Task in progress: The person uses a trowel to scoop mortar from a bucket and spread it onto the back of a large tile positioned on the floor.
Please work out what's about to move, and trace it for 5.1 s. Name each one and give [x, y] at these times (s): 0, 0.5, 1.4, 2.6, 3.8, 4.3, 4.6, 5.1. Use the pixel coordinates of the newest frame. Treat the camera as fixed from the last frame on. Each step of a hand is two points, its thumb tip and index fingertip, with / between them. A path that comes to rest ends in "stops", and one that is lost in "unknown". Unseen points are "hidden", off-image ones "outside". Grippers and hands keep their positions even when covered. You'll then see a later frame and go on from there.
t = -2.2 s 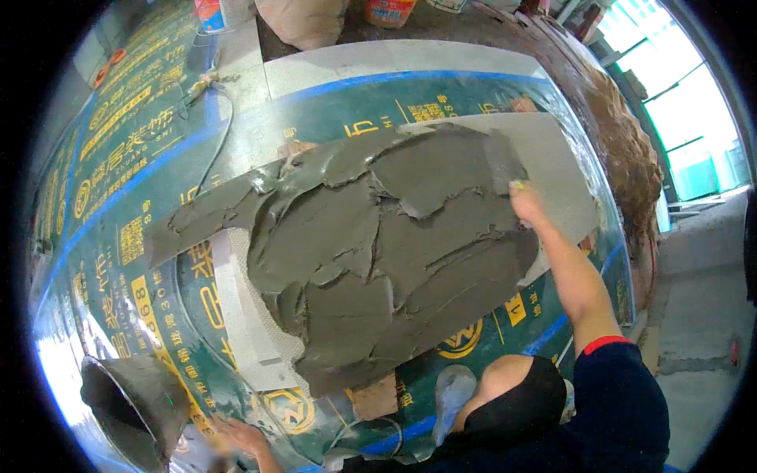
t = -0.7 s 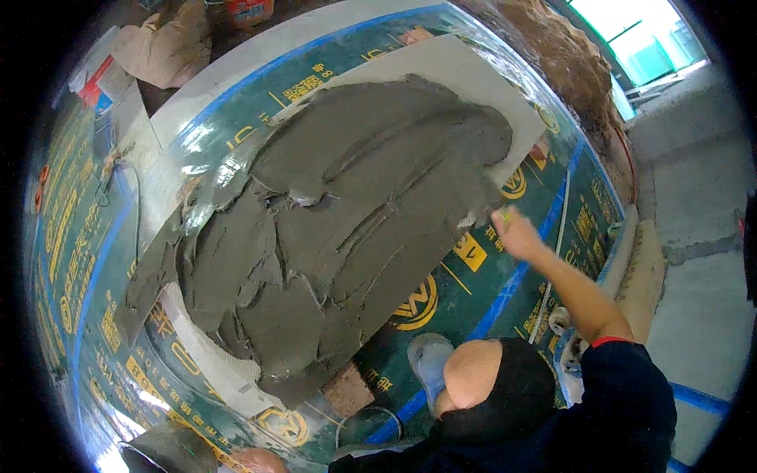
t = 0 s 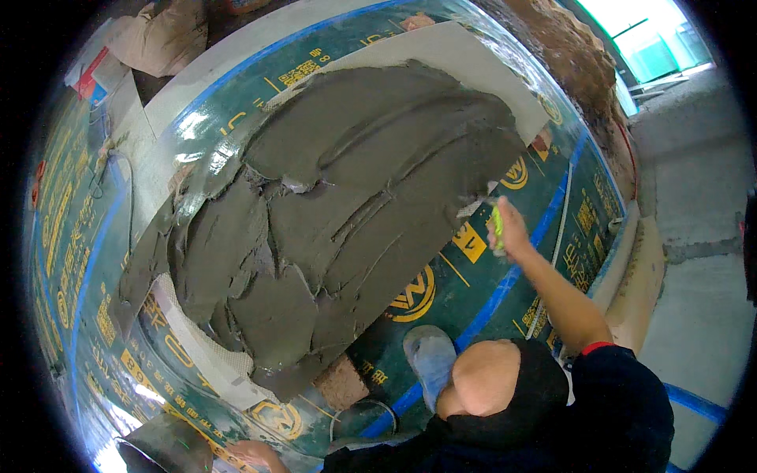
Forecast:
trowel with yellow-green handle: [483, 187] [512, 193] [315, 324] [191, 229] [171, 203] [264, 113] [194, 225] [232, 271]
right hand: [503, 202]/[494, 215] [528, 214]/[525, 226] [328, 324]/[324, 297] [199, 234]/[218, 212] [180, 204]/[200, 184] [279, 108]/[296, 99] [194, 205]/[221, 206] [234, 257]/[262, 251]

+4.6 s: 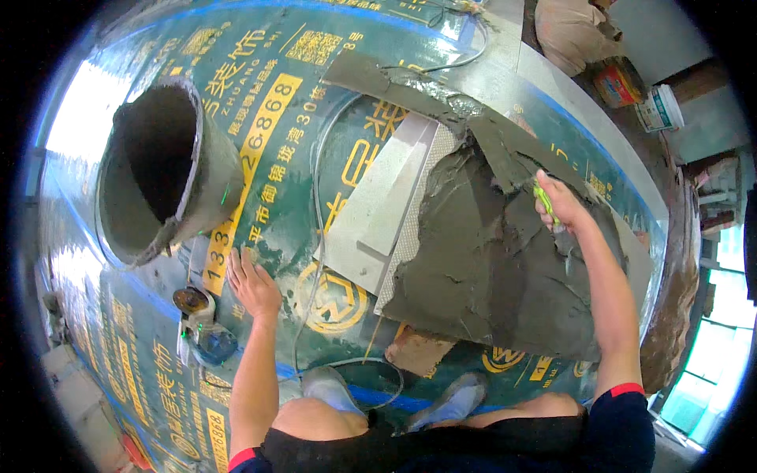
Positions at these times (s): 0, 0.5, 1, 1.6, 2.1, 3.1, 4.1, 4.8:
trowel with yellow-green handle: [515, 169] [492, 219] [539, 198] [408, 215] [448, 299] [504, 239] [603, 297] [602, 314]
left hand: [257, 267]/[243, 249] [258, 264]/[242, 247] [260, 262]/[245, 246] [260, 262]/[245, 246] [263, 261]/[248, 246] [256, 266]/[245, 249] [419, 355]/[405, 345] [475, 385]/[462, 383]
right hand: [542, 173]/[539, 193] [518, 224]/[520, 242] [547, 224]/[556, 227] [444, 227]/[451, 240] [485, 312]/[501, 295] [510, 284]/[525, 280] [612, 308]/[600, 316] [609, 326]/[596, 330]

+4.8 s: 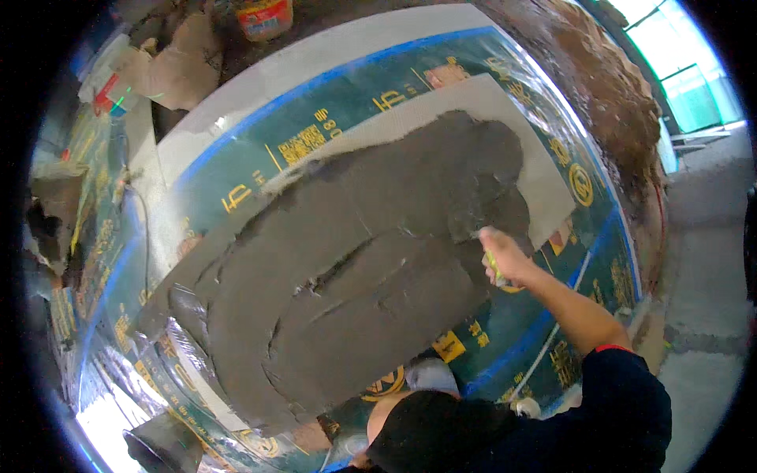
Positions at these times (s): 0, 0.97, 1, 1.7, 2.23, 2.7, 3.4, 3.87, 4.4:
trowel with yellow-green handle: [471, 219] [530, 246] [536, 248] [543, 205] [565, 229] [463, 311] [565, 217] [589, 205] [573, 211]
left hand: [369, 430]/[369, 427] [310, 432]/[317, 428] [300, 432]/[308, 426] [329, 444]/[320, 435] [331, 436]/[323, 428] [348, 447]/[339, 437] [342, 450]/[334, 437] [344, 445]/[335, 436] [335, 438]/[326, 430]
right hand: [490, 226]/[487, 236] [531, 272]/[535, 276] [532, 274]/[536, 277] [559, 233]/[548, 237] [577, 245]/[567, 257] [484, 322]/[485, 322] [569, 235]/[566, 247] [593, 225]/[593, 228] [590, 215]/[587, 221]

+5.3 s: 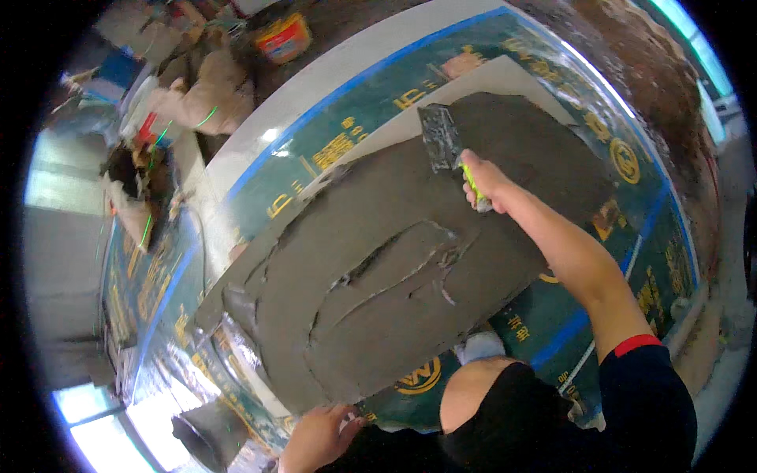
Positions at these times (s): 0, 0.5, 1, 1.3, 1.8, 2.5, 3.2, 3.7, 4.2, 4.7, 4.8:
trowel with yellow-green handle: [447, 147] [332, 266] [360, 149] [448, 76] [454, 153] [315, 167] [259, 279] [391, 190] [385, 245] [452, 244] [451, 276]
left hand: [358, 423]/[347, 414] [359, 420]/[350, 413] [348, 409]/[338, 405] [346, 421]/[338, 414] [354, 421]/[343, 413] [347, 429]/[336, 424] [361, 462]/[351, 453] outside/[353, 471] outside/[348, 462] [363, 443]/[356, 430] [366, 428]/[358, 417]
right hand: [468, 153]/[464, 177] [348, 273]/[373, 281] [376, 159]/[393, 156] [457, 94]/[473, 94] [477, 161]/[481, 178] [325, 167]/[348, 178] [283, 303]/[271, 282] [390, 219]/[396, 195] [418, 273]/[407, 247] [483, 267]/[474, 247] [493, 294]/[481, 270]

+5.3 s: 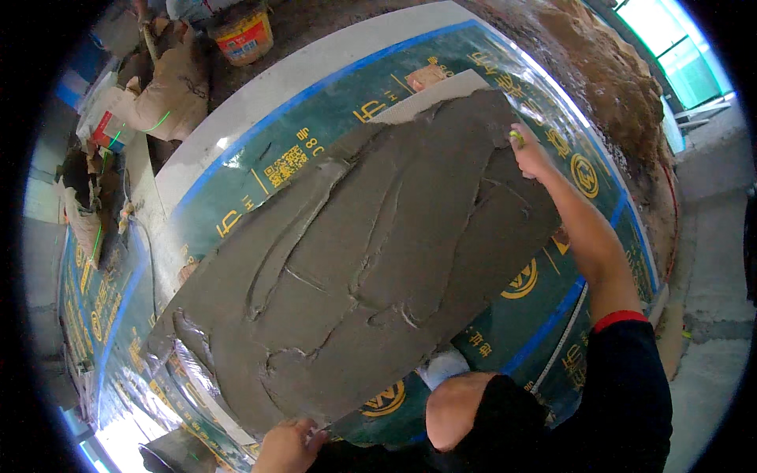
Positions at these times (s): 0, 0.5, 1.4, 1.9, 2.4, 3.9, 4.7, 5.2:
trowel with yellow-green handle: [502, 123] [487, 211] [557, 156] [546, 173] [425, 144] [242, 236] [230, 259] [332, 134]
left hand: [316, 433]/[315, 424] [321, 425]/[313, 420] [319, 428]/[309, 422] [315, 432]/[308, 424] [323, 428]/[311, 422] [325, 430]/[309, 427] [328, 457]/[315, 452] outside/[316, 471]
right hand: [515, 141]/[516, 128] [520, 245]/[514, 223] [570, 164]/[567, 166] [560, 183]/[556, 178] [449, 157]/[442, 152] [255, 248]/[251, 235] [249, 267]/[239, 248] [337, 162]/[338, 136]

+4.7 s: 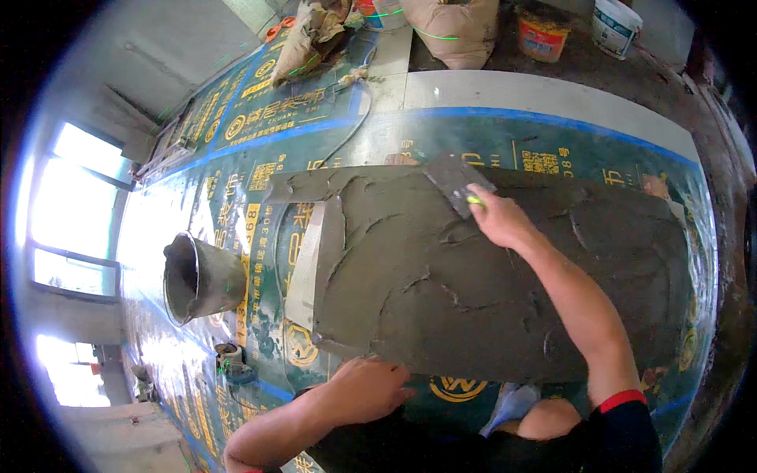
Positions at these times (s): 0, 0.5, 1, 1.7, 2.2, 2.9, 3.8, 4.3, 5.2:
trowel with yellow-green handle: [461, 188] [591, 174] [615, 232] [674, 230] [706, 281] [708, 268] [653, 240] [635, 317] [654, 383]
left hand: [406, 397]/[392, 385] [384, 416]/[374, 401] [428, 382]/[422, 366] [412, 354]/[398, 348] [402, 354]/[387, 345] [403, 351]/[391, 341] [399, 358]/[387, 343] [409, 365]/[394, 350] [419, 370]/[410, 356]
right hand: [475, 207]/[474, 187] [582, 195]/[591, 179] [612, 264]/[621, 245] [682, 242]/[684, 239] [702, 285]/[704, 283] [695, 266]/[696, 270] [661, 254]/[652, 261] [643, 334]/[647, 333] [643, 407]/[640, 409]

